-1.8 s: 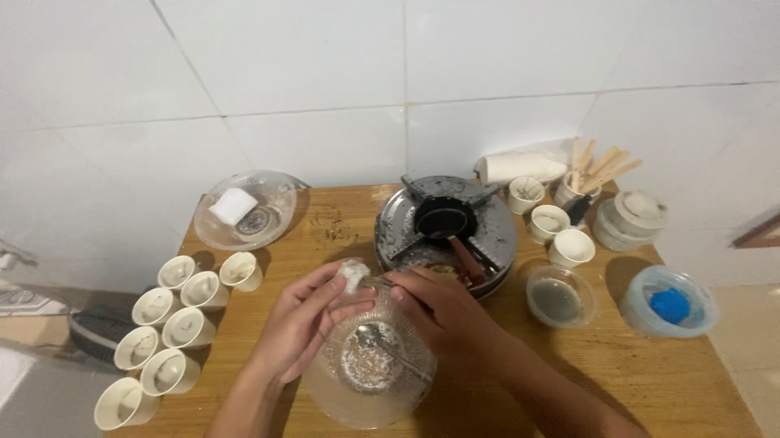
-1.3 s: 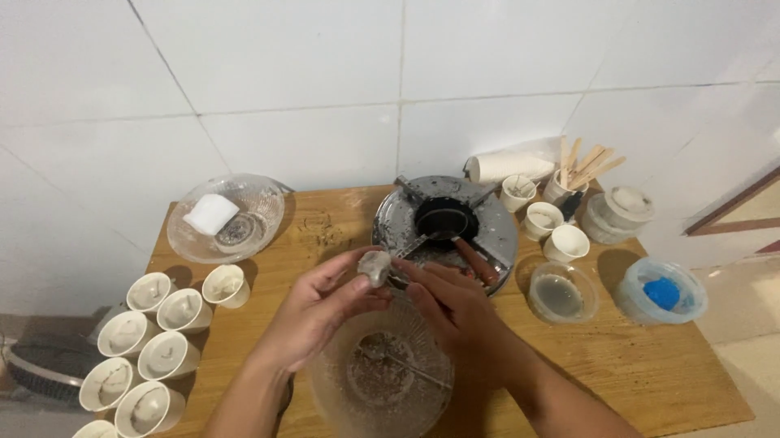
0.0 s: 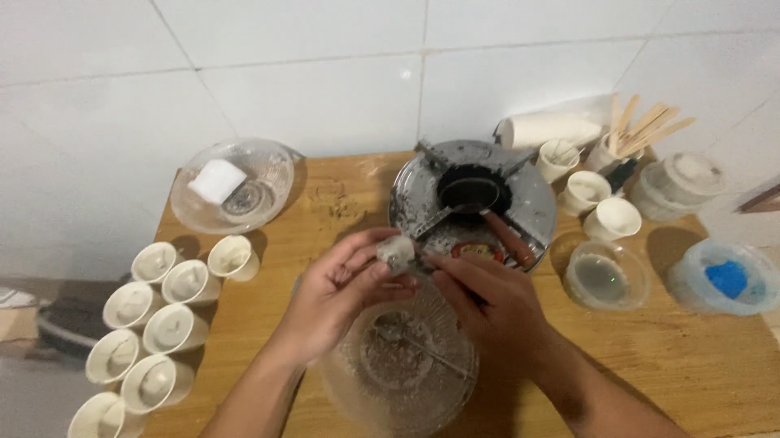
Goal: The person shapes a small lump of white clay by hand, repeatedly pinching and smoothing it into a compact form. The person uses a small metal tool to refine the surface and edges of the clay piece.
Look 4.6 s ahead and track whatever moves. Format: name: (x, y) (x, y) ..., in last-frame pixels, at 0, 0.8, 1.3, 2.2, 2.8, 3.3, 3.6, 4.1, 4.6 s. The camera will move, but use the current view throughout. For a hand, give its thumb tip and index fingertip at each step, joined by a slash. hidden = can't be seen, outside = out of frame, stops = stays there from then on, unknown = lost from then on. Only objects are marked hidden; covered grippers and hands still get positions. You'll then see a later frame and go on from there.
small white clay lump: (395, 253) (400, 264) (406, 267) (398, 265) (393, 263) (391, 264) (392, 265) stops
small metal tool: (423, 265) (431, 268) (432, 275) (429, 273) (428, 272) (427, 273) (429, 274) (428, 283) (431, 275)
left hand: (385, 273)/(398, 236) (389, 278)/(401, 239) (396, 284)/(408, 248) (397, 287)/(398, 245) (395, 288)/(391, 251) (394, 290)/(390, 251) (394, 291)/(392, 250) (396, 295)/(401, 251) (395, 295)/(395, 254)
right hand: (438, 280)/(430, 262) (447, 283)/(432, 257) (444, 287)/(430, 260) (447, 287)/(434, 261) (445, 285)/(437, 259) (445, 285)/(436, 261) (445, 286)/(436, 264) (442, 294)/(431, 279) (446, 288)/(435, 268)

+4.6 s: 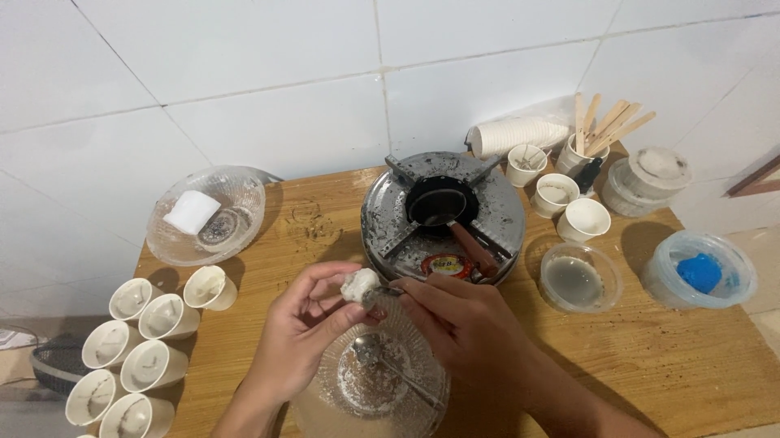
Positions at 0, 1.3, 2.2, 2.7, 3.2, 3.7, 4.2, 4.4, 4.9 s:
small white clay lump: (361, 287) (367, 288) (369, 291) (360, 298) (357, 301) (357, 307) (360, 297) stops
small metal tool: (391, 291) (393, 297) (390, 300) (387, 307) (386, 313) (385, 321) (387, 310) stops
left hand: (361, 313)/(359, 271) (360, 313)/(366, 267) (359, 310)/(372, 269) (358, 311)/(369, 268) (360, 313)/(372, 290) (366, 315)/(376, 293) (358, 311)/(378, 273) stops
right hand: (406, 304)/(395, 283) (405, 306)/(399, 298) (404, 309)/(395, 302) (401, 316)/(393, 306) (399, 321)/(398, 318) (398, 328)/(405, 330) (399, 317)/(396, 313) (402, 314)/(392, 306) (402, 313)/(399, 310)

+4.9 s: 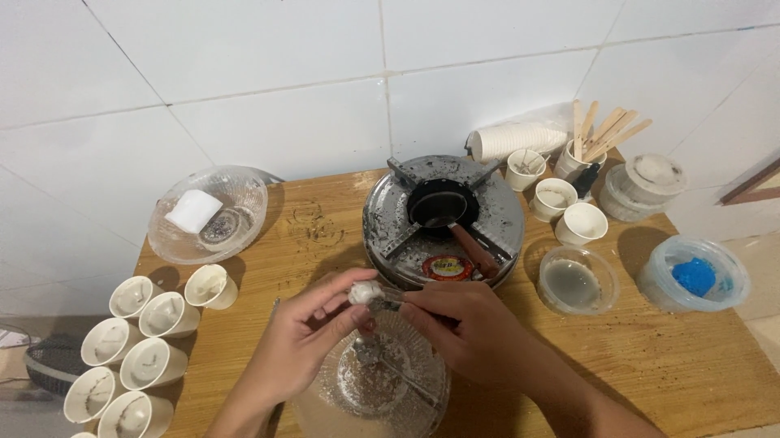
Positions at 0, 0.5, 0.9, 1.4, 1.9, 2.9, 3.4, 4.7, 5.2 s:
small white clay lump: (364, 293) (366, 297) (366, 302) (363, 310) (365, 306) (366, 318) (365, 299) (368, 304) (367, 308)
small metal tool: (391, 305) (390, 310) (388, 315) (384, 322) (386, 319) (388, 327) (390, 312) (387, 318) (386, 323)
left hand: (364, 316)/(375, 275) (363, 311)/(380, 271) (365, 315)/(384, 270) (364, 320)/(386, 271) (363, 317)/(385, 277) (366, 322)/(391, 290) (363, 327)/(365, 279) (362, 322)/(376, 283) (359, 326)/(374, 285)
right hand: (403, 312)/(400, 310) (402, 315)/(404, 320) (398, 321)/(406, 329) (396, 326)/(405, 334) (398, 324)/(405, 329) (396, 331)/(414, 341) (400, 318)/(399, 315) (399, 323)/(398, 319) (398, 325)/(399, 322)

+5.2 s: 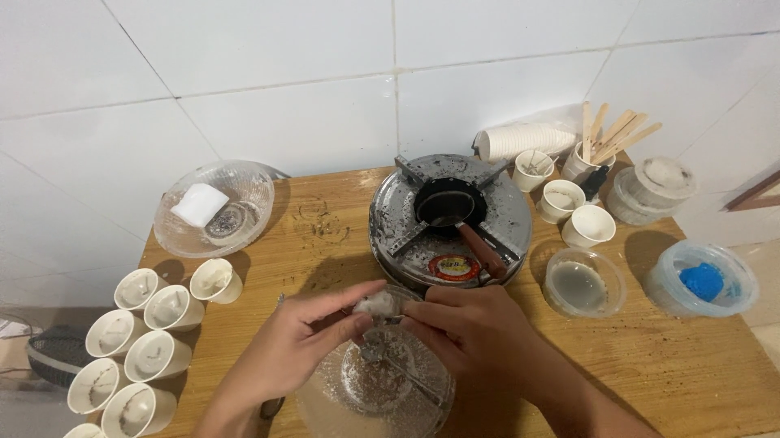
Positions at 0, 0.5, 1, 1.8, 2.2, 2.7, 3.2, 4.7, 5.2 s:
small white clay lump: (374, 305) (374, 301) (374, 312) (350, 292) (330, 274) (336, 277) (341, 261) (376, 302) (365, 311)
small metal tool: (394, 320) (393, 314) (394, 325) (408, 292) (413, 285) (425, 267) (399, 279) hidden hidden
left hand: (366, 323)/(382, 282) (367, 322)/(382, 280) (373, 329)/(392, 289) (349, 316)/(360, 274) (338, 303)/(335, 257) (352, 298)/(331, 258) (353, 281)/(346, 246) (379, 324)/(378, 284) (347, 323)/(377, 284)
right hand: (406, 322)/(407, 320) (407, 319)/(405, 316) (405, 326)/(415, 333) (421, 297)/(413, 288) (425, 287)/(419, 284) (434, 280)/(429, 260) (415, 293)/(401, 271) (488, 251)/(466, 233) (493, 267)/(470, 258)

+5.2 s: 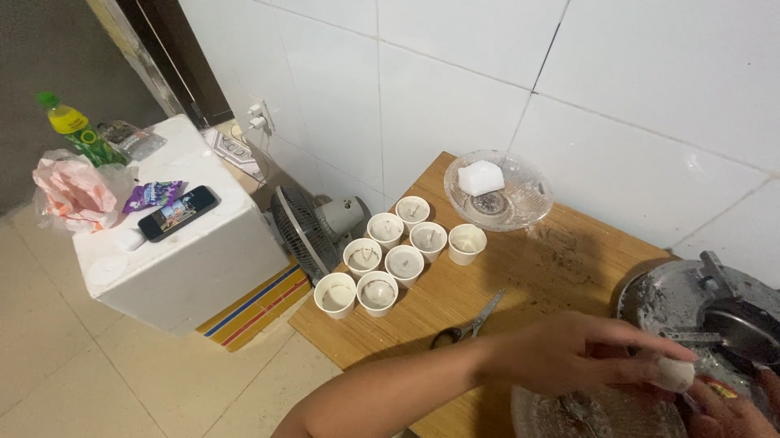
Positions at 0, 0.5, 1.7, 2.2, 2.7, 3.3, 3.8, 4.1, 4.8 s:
small white clay lump: (669, 374) (671, 383) (676, 392) (678, 394) (667, 401) (662, 393) (676, 397) (679, 396) (686, 399)
left hand: (654, 372)/(689, 359) (657, 404)/(680, 366) (669, 416)/(683, 382) (670, 422)/(679, 384) (644, 421)/(667, 384) (645, 411)/(677, 377) (663, 414)/(688, 383) (664, 414)/(690, 383) (671, 418)/(695, 384)
right hand: (697, 419)/(676, 389) (685, 402)/(663, 368) (696, 429)/(678, 384) (688, 416)/(674, 371) outside/(658, 388) (686, 433)/(672, 384) (691, 432)/(678, 372) (685, 430)/(680, 372) (687, 424)/(680, 374)

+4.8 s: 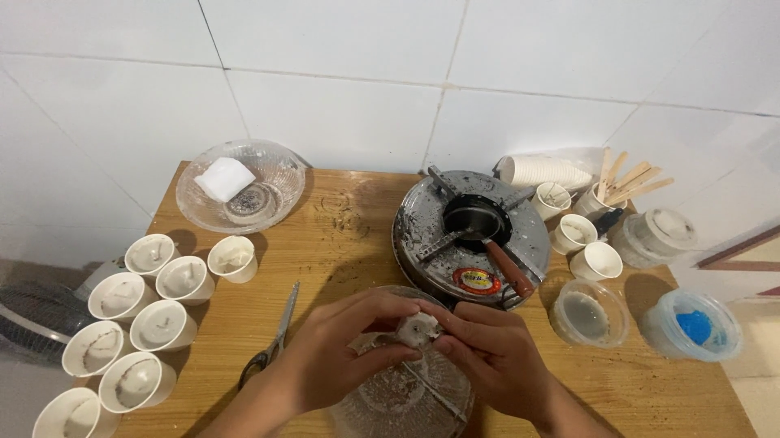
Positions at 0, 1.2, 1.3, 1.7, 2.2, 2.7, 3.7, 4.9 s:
small white clay lump: (418, 330) (420, 335) (421, 335) (424, 330) (424, 333) (415, 329) (391, 319) (350, 322)
small metal tool: (435, 339) hidden hidden hidden hidden hidden (428, 337) (549, 353)
left hand: (415, 353)/(419, 314) (416, 356)/(422, 323) (417, 356)/(421, 321) (416, 350)/(421, 317) (419, 353)/(424, 316) (413, 350)/(430, 306) (385, 335)/(403, 295) (352, 323)/(352, 294)
right hand: (438, 340)/(423, 300) (437, 337)/(422, 301) (439, 338)/(423, 302) (443, 331)/(426, 293) (445, 333)/(428, 297) (441, 334)/(427, 298) (433, 345)/(416, 312) (559, 367)/(539, 381)

